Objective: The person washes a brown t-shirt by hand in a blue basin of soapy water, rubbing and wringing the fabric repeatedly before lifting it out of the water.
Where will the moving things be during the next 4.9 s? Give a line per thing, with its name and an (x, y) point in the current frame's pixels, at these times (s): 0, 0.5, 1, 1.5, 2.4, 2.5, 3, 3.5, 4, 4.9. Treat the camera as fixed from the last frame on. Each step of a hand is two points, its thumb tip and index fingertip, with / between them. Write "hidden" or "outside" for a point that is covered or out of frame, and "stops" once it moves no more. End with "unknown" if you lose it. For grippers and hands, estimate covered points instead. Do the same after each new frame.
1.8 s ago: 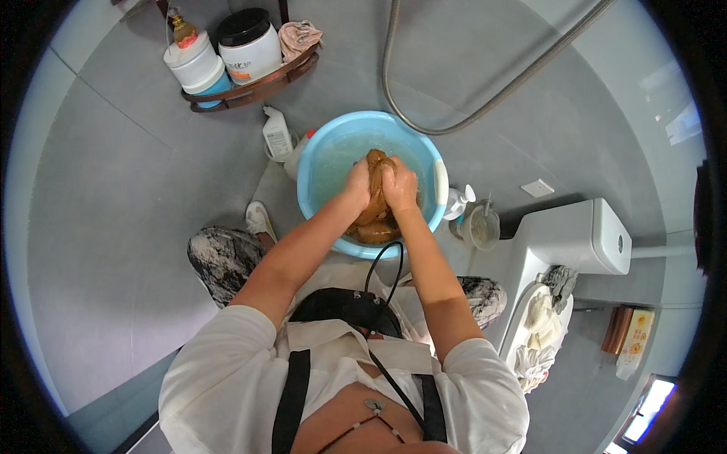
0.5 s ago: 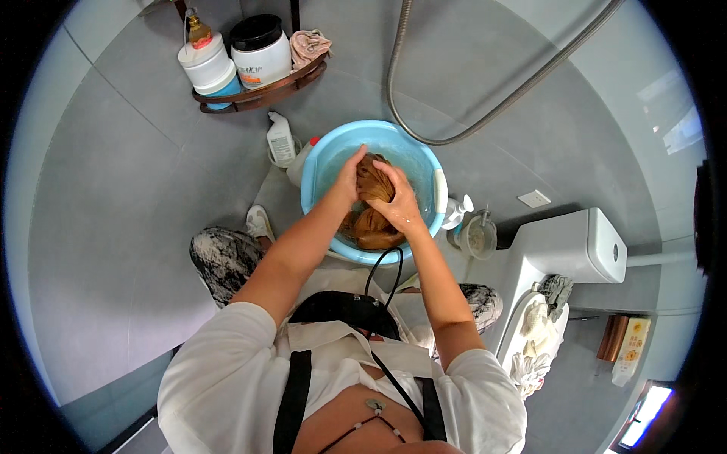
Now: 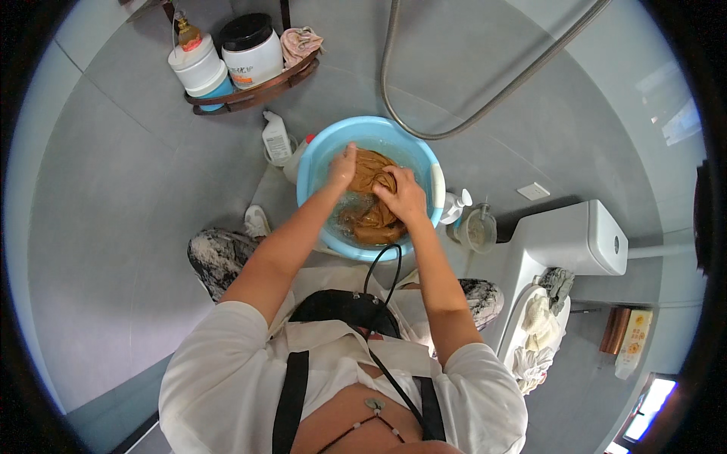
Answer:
left hand: (352, 143)/(355, 152) (338, 136)/(336, 143) (338, 151)/(337, 162) (346, 142)/(361, 146) (330, 149)/(334, 154) (326, 151)/(329, 156) (341, 152)/(345, 157) (351, 144)/(362, 149) (371, 156)/(369, 158) (338, 153)/(353, 158)
right hand: (382, 186)/(389, 171) (397, 173)/(401, 160) (382, 205)/(383, 193) (395, 173)/(391, 144) (406, 164)/(418, 158) (385, 173)/(405, 158) (377, 190)/(391, 186) (359, 193)/(361, 168) (390, 165)/(393, 165) (384, 179)/(376, 162)

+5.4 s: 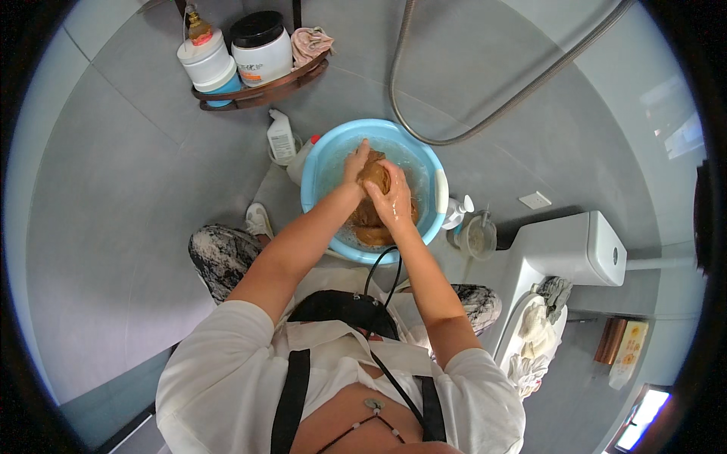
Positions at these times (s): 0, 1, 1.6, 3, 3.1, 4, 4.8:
brown t-shirt: (371, 199) (375, 211) (368, 205) (372, 203) (370, 202) (369, 180) (394, 168)
left hand: (365, 140)/(375, 148) (342, 158)/(349, 163) (362, 146)/(373, 153) (353, 153)/(365, 156) (352, 146)/(363, 149) (338, 114)/(353, 113) (330, 136)/(339, 136)
right hand: (370, 183)/(381, 164) (384, 204)/(383, 191) (361, 195)/(367, 178) (385, 173)/(378, 159) (380, 175)/(375, 162) (394, 194)/(400, 190) (436, 147)/(421, 141)

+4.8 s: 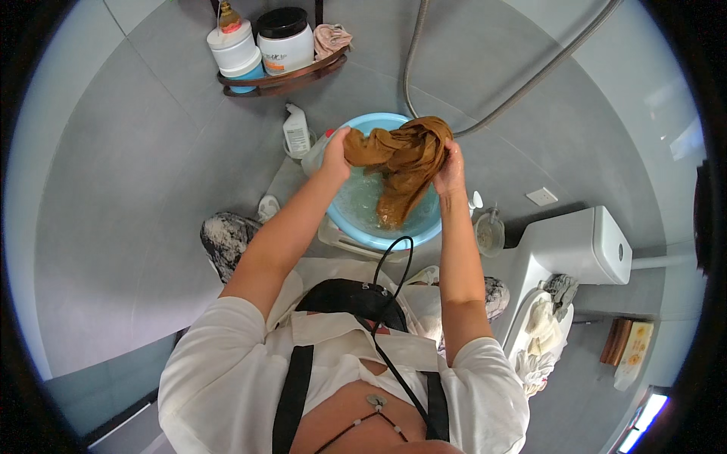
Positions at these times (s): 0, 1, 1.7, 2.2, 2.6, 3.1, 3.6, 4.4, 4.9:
brown t-shirt: (407, 159) (397, 172) (387, 189) (384, 178) (390, 170) (391, 199) (391, 180) stops
left hand: (346, 127)/(354, 128) (361, 168)/(349, 151) (364, 185)/(362, 166) (380, 151)/(391, 139) (369, 146)/(368, 138) (367, 191)/(375, 166) (360, 158)/(368, 146) (389, 145)/(401, 152) (369, 142)/(357, 142)
right hand: (447, 139)/(433, 133) (426, 161)/(432, 152) (391, 198)/(403, 183) (394, 184)/(401, 164) (421, 174)/(425, 156) (394, 190)/(398, 167) (419, 164)/(421, 150) (387, 168)/(399, 162) (443, 156)/(442, 160)

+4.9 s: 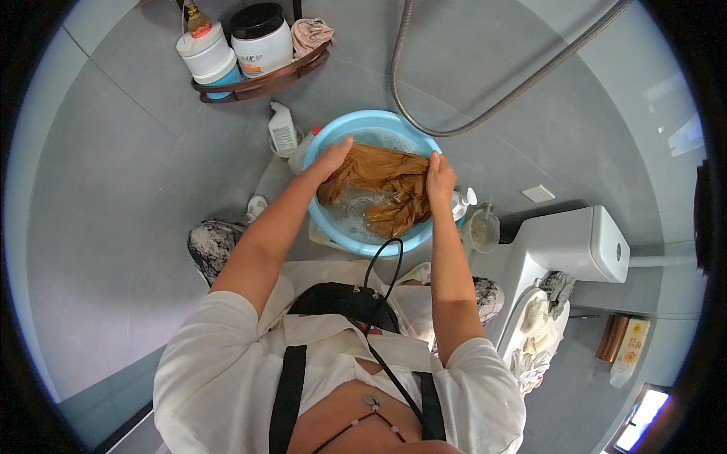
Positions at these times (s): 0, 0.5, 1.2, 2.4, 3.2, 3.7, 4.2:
brown t-shirt: (383, 182) (376, 190) (391, 180) (382, 179) (373, 194) (383, 187) (382, 187)
left hand: (356, 140)/(344, 140) (350, 185)/(357, 157) (364, 185)/(370, 154) (380, 138)/(385, 140) (369, 186)/(362, 183) (381, 162)/(379, 158) (364, 155)/(378, 164)
right hand: (435, 154)/(433, 157) (382, 197)/(401, 166) (412, 171)/(408, 151) (391, 157)/(397, 150) (384, 196)/(391, 186) (411, 160)/(401, 154) (373, 190)/(399, 159)

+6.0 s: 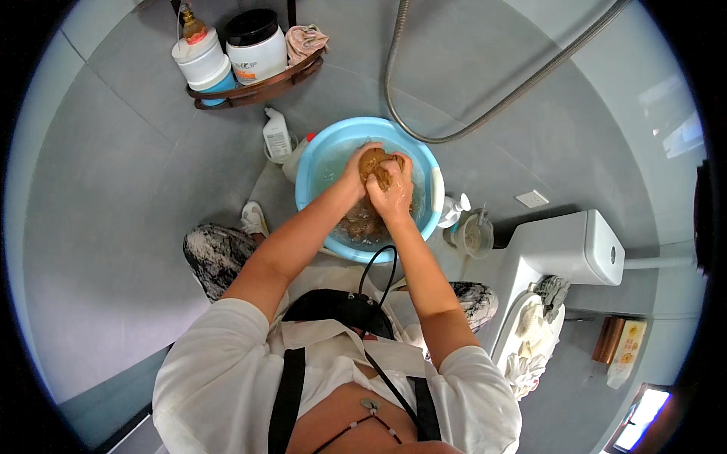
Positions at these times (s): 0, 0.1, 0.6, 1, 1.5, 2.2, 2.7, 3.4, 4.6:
brown t-shirt: (374, 185) (379, 189) (380, 186) (369, 196) (371, 209) (384, 177) (377, 188) (370, 201) (376, 177)
left hand: (376, 142)/(384, 148) (379, 150)/(384, 153) (348, 162)/(343, 148) (339, 201)/(343, 170) (351, 183)/(349, 163) (343, 133)/(366, 134) (376, 142)/(378, 147) (351, 202)/(357, 167) (372, 132)/(378, 128)
right hand: (375, 175)/(383, 165) (393, 165)/(398, 160) (407, 201)/(403, 164) (380, 214)/(375, 175) (386, 196)/(380, 191) (411, 171)/(408, 143) (387, 162)/(392, 160) (378, 203)/(379, 189) (373, 174)/(398, 147)

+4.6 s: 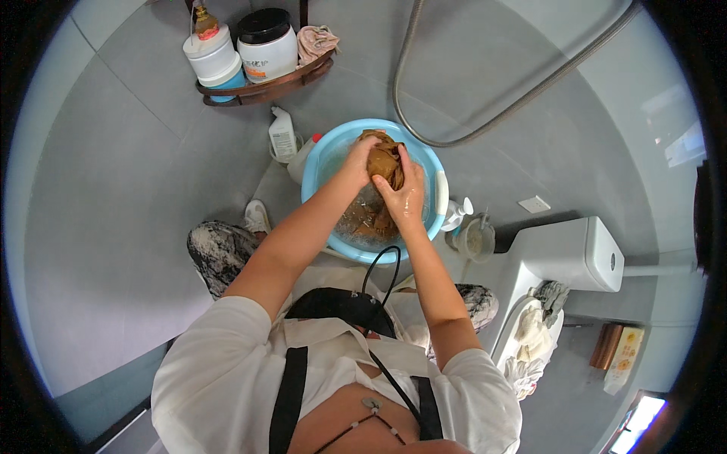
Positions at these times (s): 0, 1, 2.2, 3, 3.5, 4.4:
brown t-shirt: (381, 179) (387, 184) (384, 195) (383, 187) (397, 191) (455, 128)
left hand: (377, 135)/(384, 131) (356, 150)/(361, 137) (363, 169)/(359, 163) (367, 145)/(380, 146) (393, 167)/(402, 172) (393, 161)/(382, 109)
right hand: (379, 177)/(403, 150) (419, 183)/(420, 169) (400, 185)/(401, 173) (398, 146)/(405, 150) (422, 154)/(400, 168) (506, 119)/(483, 92)

